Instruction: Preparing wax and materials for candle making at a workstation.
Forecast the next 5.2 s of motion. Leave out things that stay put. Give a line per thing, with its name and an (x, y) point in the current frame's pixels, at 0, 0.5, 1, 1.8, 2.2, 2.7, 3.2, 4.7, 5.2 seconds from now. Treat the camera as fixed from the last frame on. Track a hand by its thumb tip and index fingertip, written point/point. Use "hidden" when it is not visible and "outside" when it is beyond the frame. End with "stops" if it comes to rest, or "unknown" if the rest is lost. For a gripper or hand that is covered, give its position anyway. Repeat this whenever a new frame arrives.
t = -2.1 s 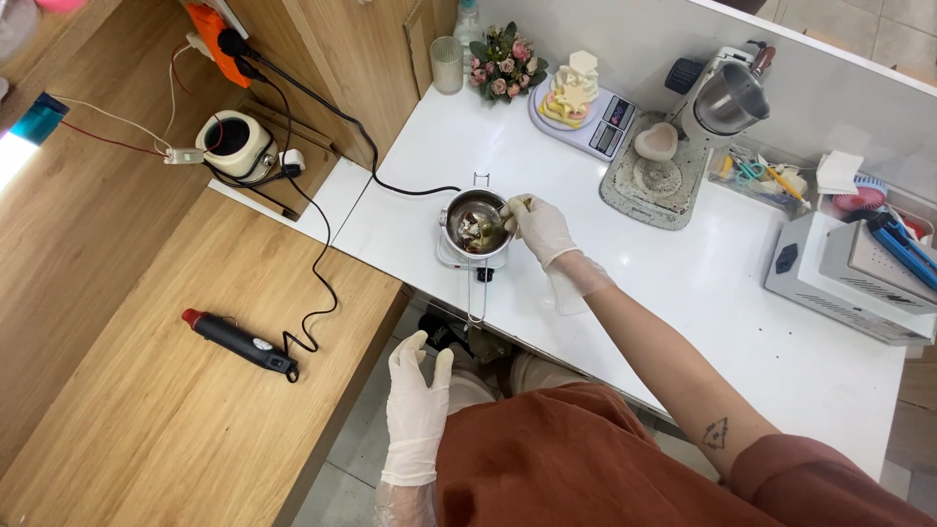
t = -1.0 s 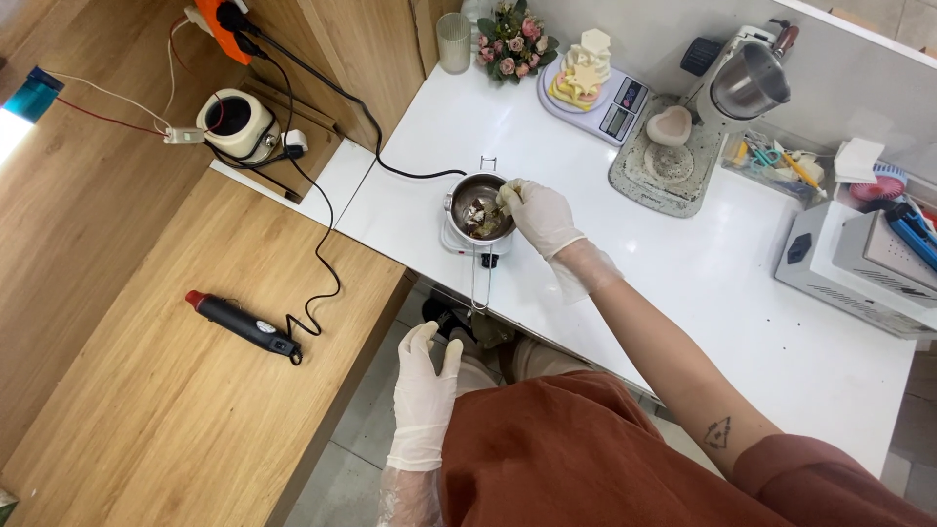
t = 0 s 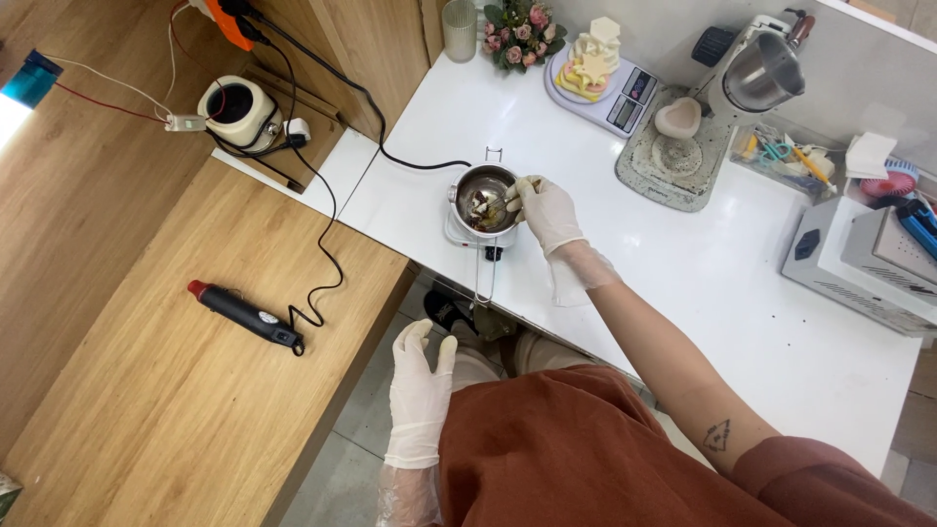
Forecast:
small metal stirring spoon: (505, 202) (498, 201) (494, 204) (497, 193) (497, 193) (496, 194) (497, 198) (511, 187) (517, 180)
left hand: (454, 342)/(428, 324) (455, 343)/(430, 324) (456, 342)/(431, 324) (458, 342)/(433, 325) (459, 343)/(434, 326) (459, 342)/(435, 325) (460, 341)/(436, 324) (460, 286)/(468, 286) (486, 265)/(499, 271)
right hand: (520, 182)/(510, 195) (512, 172)/(501, 184) (503, 186)/(496, 197) (512, 173)/(501, 181) (505, 179)/(501, 181) (501, 183)/(501, 185) (503, 186)/(499, 192) (523, 175)/(515, 185) (543, 167)/(533, 178)

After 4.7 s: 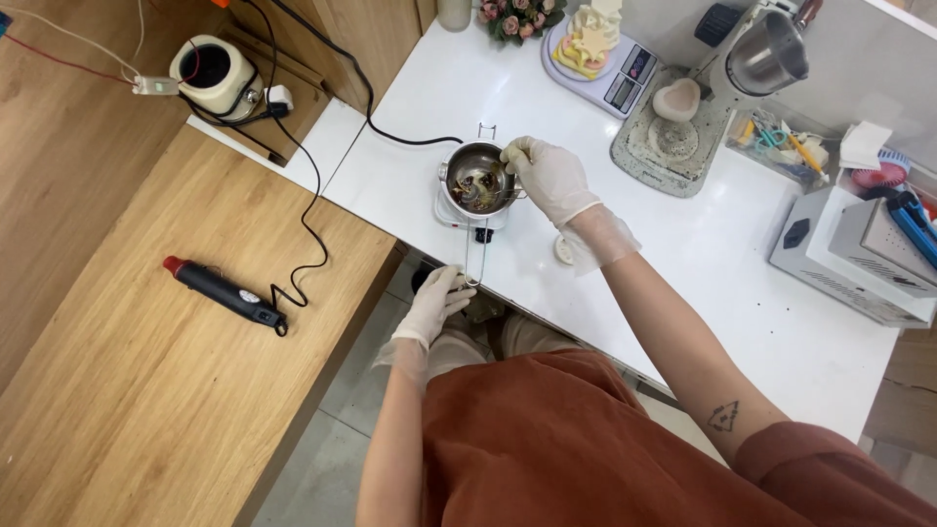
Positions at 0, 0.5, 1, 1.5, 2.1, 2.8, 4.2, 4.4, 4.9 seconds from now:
small metal stirring spoon: (501, 167) (507, 157) (512, 158) (515, 159) (483, 167) (463, 177) (461, 177) stops
left hand: (447, 268)/(456, 268) (474, 247)/(487, 253) (472, 238)/(478, 248) (474, 238)/(485, 248) (453, 289)/(481, 302) (444, 295)/(470, 308) (443, 302)/(468, 312) stops
right hand: (513, 154)/(505, 165) (535, 147)/(523, 158) (540, 148)/(528, 160) (539, 152)/(528, 163) (485, 162)/(479, 166) (466, 169)/(467, 168) (463, 167)/(463, 168) (458, 172)/(461, 172) (457, 174)/(459, 172)

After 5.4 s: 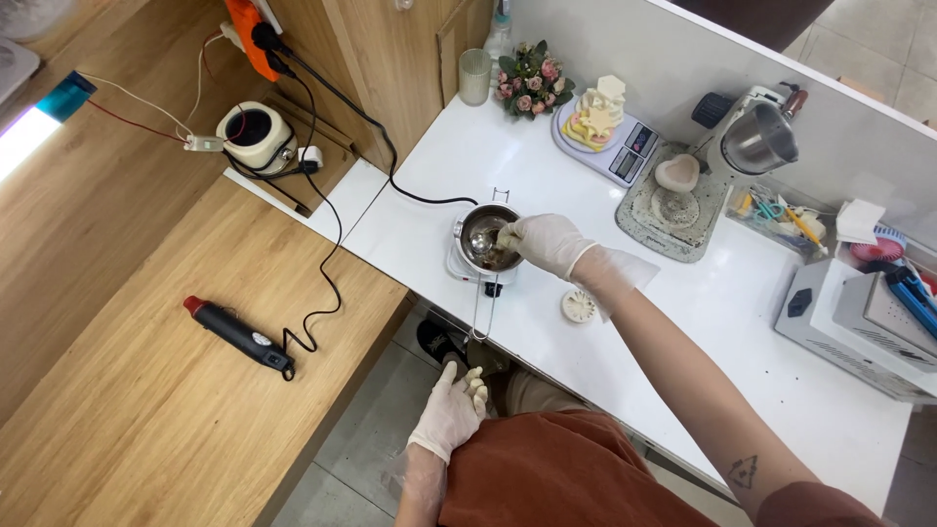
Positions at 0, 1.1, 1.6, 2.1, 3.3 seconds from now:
small metal stirring spoon: (496, 242) (491, 238) (512, 246) (516, 262) (516, 262)
left hand: (453, 363)/(478, 373) (435, 358)/(460, 366) (428, 343)/(453, 351) (214, 347)/(263, 286) (56, 438)/(110, 307)
right hand: (503, 243)/(501, 241) (503, 246)/(503, 243) (526, 257)/(514, 254) (535, 268)/(541, 254) (656, 213)/(634, 178)

